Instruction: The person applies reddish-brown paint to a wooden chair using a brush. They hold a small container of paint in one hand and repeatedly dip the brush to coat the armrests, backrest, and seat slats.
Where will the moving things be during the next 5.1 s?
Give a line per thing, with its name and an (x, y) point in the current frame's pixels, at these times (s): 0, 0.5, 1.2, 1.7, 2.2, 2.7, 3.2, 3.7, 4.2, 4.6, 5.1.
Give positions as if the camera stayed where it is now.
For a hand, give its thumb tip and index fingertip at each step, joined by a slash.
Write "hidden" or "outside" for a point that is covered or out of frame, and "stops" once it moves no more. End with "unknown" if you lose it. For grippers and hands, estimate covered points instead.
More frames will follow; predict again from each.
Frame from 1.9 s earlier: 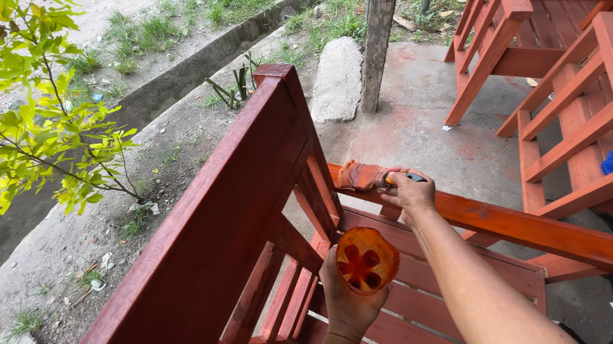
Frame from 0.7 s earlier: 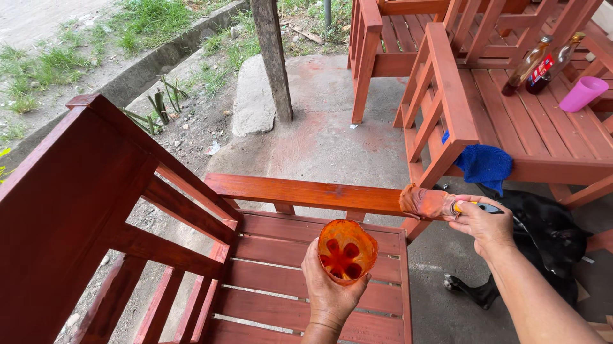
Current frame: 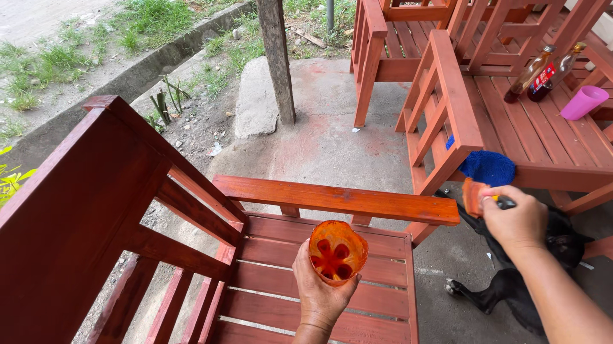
cut plastic bottle paint cup: (336, 252) (291, 257) (256, 264) (273, 256) (327, 262) (351, 271) (296, 274) (267, 272) (264, 272) (261, 268) (261, 265)
paintbrush with yellow and black handle: (487, 200) (347, 189) (251, 176) (291, 199) (409, 228) (484, 246) (345, 263) (301, 238) (298, 238) (302, 233) (300, 226)
left hand: (359, 277)/(314, 239) (312, 277)/(263, 248) (277, 282)/(226, 255) (294, 276)/(244, 247) (349, 286)/(302, 249) (370, 298)/(324, 258) (320, 297)/(272, 266) (289, 291)/(244, 265) (286, 290)/(242, 265) (282, 284)/(240, 260) (282, 282)/(239, 258)
right hand: (484, 196)/(487, 196) (346, 189)/(346, 188) (257, 174)/(255, 172) (297, 200)/(295, 197) (413, 235)/(414, 230) (486, 251)/(486, 250) (351, 283)/(342, 274) (303, 258)/(294, 253) (304, 257)/(296, 252) (309, 247)/(299, 244) (307, 239)/(301, 237)

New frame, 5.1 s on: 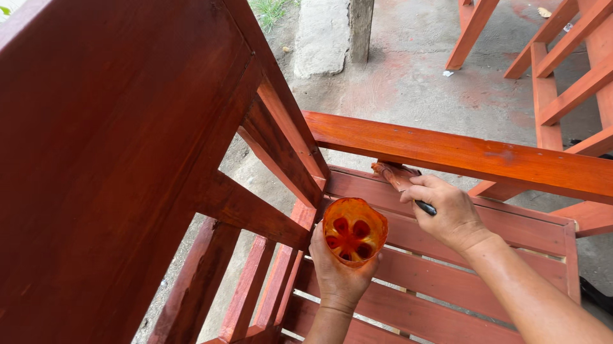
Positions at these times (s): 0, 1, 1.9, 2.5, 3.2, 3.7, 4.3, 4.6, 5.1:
cut plastic bottle paint cup: (353, 230) (358, 240) (356, 239) (359, 239) (354, 240) (363, 247) (427, 259) (435, 265) (433, 262)
paintbrush with yellow and black handle: (405, 186) (386, 199) (413, 216) (414, 201) (424, 210) (398, 200) (533, 245) (508, 242) (509, 216)
left hand: (378, 254)/(326, 219) (384, 264)/(331, 227) (380, 263)/(329, 225) (383, 264)/(333, 226) (378, 266)/(327, 227) (387, 273)/(337, 234) (452, 290)/(398, 240) (465, 294)/(408, 247) (463, 294)/(410, 245)
right hand: (414, 205)/(406, 201) (394, 212)/(385, 208) (408, 232)/(396, 228) (418, 209)/(429, 202) (425, 224)/(421, 220) (409, 216)/(398, 212) (532, 267)/(517, 262) (511, 262)/(498, 258) (515, 229)/(511, 225)

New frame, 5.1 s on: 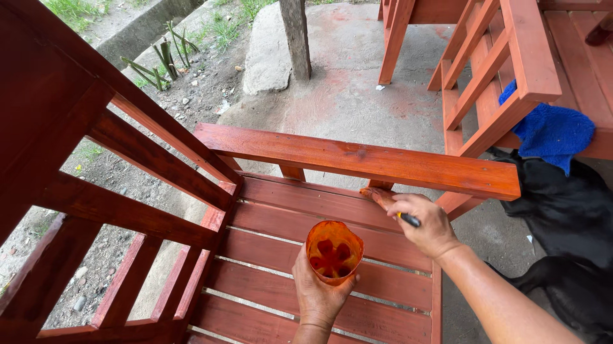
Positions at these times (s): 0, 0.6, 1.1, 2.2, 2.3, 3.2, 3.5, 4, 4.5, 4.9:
cut plastic bottle paint cup: (333, 251) (330, 254) (330, 253) (300, 246) (290, 245) (310, 244) (321, 248) (320, 240) (326, 240) (328, 244)
paintbrush with yellow and black handle: (391, 205) (396, 218) (421, 222) (451, 225) (404, 218) (418, 235) (442, 211) (442, 209) stops
left hand: (358, 278)/(313, 238) (354, 280)/(308, 238) (355, 277)/(309, 235) (325, 272)/(279, 230) (314, 270)/(269, 230) (340, 268)/(289, 230) (352, 273)/(302, 232) (352, 264)/(302, 226) (357, 265)/(305, 224) (359, 271)/(307, 229)
right hand: (397, 217)/(391, 213) (402, 232)/(393, 229) (421, 227)/(429, 221) (438, 234)/(449, 237) (389, 226)/(399, 225) (412, 265)/(400, 248) (416, 250)/(423, 231) (421, 238)/(422, 234) (420, 232)/(425, 227) (417, 232)/(414, 228)

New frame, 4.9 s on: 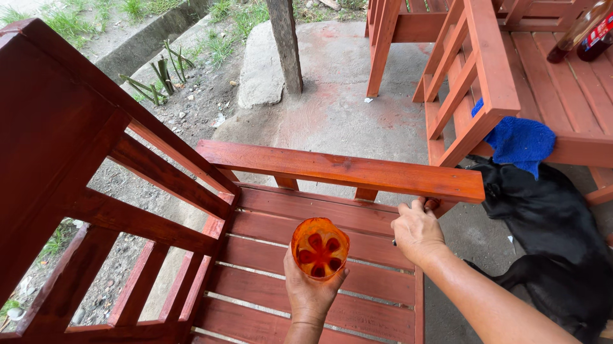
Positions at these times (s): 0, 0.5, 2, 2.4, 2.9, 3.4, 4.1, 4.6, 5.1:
cut plastic bottle paint cup: (320, 247) (321, 250) (364, 248) (357, 265) (343, 263) (330, 265) (279, 265) (246, 299) outside
paintbrush with yellow and black handle: (420, 212) (411, 209) (484, 214) (465, 224) (364, 285) (360, 281) (311, 264) (244, 243) (230, 248)
left hand: (349, 271)/(301, 235) (351, 272)/(302, 238) (403, 272)/(340, 239) (389, 291)/(327, 254) (373, 280)/(311, 254) (359, 280)/(298, 259) (314, 274)/(255, 265) (279, 311)/(219, 306) (277, 331)/outside
right hand: (401, 234)/(399, 231) (399, 218)/(400, 216) (489, 230)/(494, 226) (467, 234)/(474, 230) (372, 290)/(371, 293) (369, 286)/(353, 295) (326, 269)/(303, 283) (253, 244)/(238, 242) (237, 231)/(229, 235)

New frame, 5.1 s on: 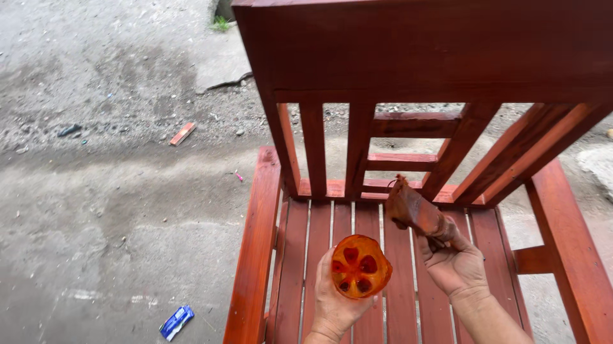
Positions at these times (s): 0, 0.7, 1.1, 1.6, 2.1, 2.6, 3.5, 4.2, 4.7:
cut plastic bottle paint cup: (360, 267) (313, 306) (316, 328) outside outside outside outside outside (233, 343)
paintbrush with yellow and black handle: (431, 223) (321, 252) (308, 204) (304, 261) (299, 326) outside hidden (317, 327) outside
left hand: (376, 292)/(338, 246) (336, 322)/(281, 288) (340, 338)/(285, 301) outside/(291, 323) outside outside outside outside/(196, 342) outside/(197, 342)
right hand: (453, 226)/(444, 218) (316, 250)/(317, 245) (312, 213)/(303, 208) (311, 272)/(300, 273) outside outside (307, 343)/(305, 324) (311, 340)/(311, 329) outside

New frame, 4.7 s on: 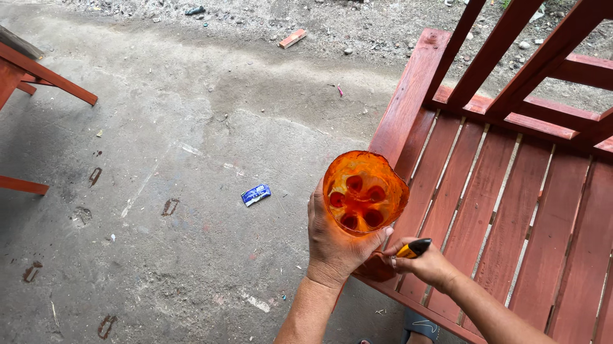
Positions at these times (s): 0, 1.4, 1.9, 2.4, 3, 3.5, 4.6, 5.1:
cut plastic bottle paint cup: (364, 192) (369, 185) (368, 174) (367, 169) (382, 153) (378, 127) (380, 117) (374, 127)
paintbrush with yellow and black handle: (394, 257) (383, 250) (406, 208) (396, 249) (408, 219) (416, 199) (418, 152) (387, 224)
left hand: (392, 231)/(333, 179) (401, 222)/(347, 174) (398, 212)/(343, 163) (396, 205)/(345, 162) (411, 192)/(358, 145) (410, 159)/(360, 120) (412, 149)/(362, 110) (407, 160)/(359, 120)
right hand: (391, 261)/(388, 255) (373, 258)/(375, 253) (403, 208)/(395, 200) (386, 248)/(382, 250) (405, 222)/(393, 222) (417, 210)/(407, 208) (410, 148)/(414, 150) (378, 221)/(382, 220)

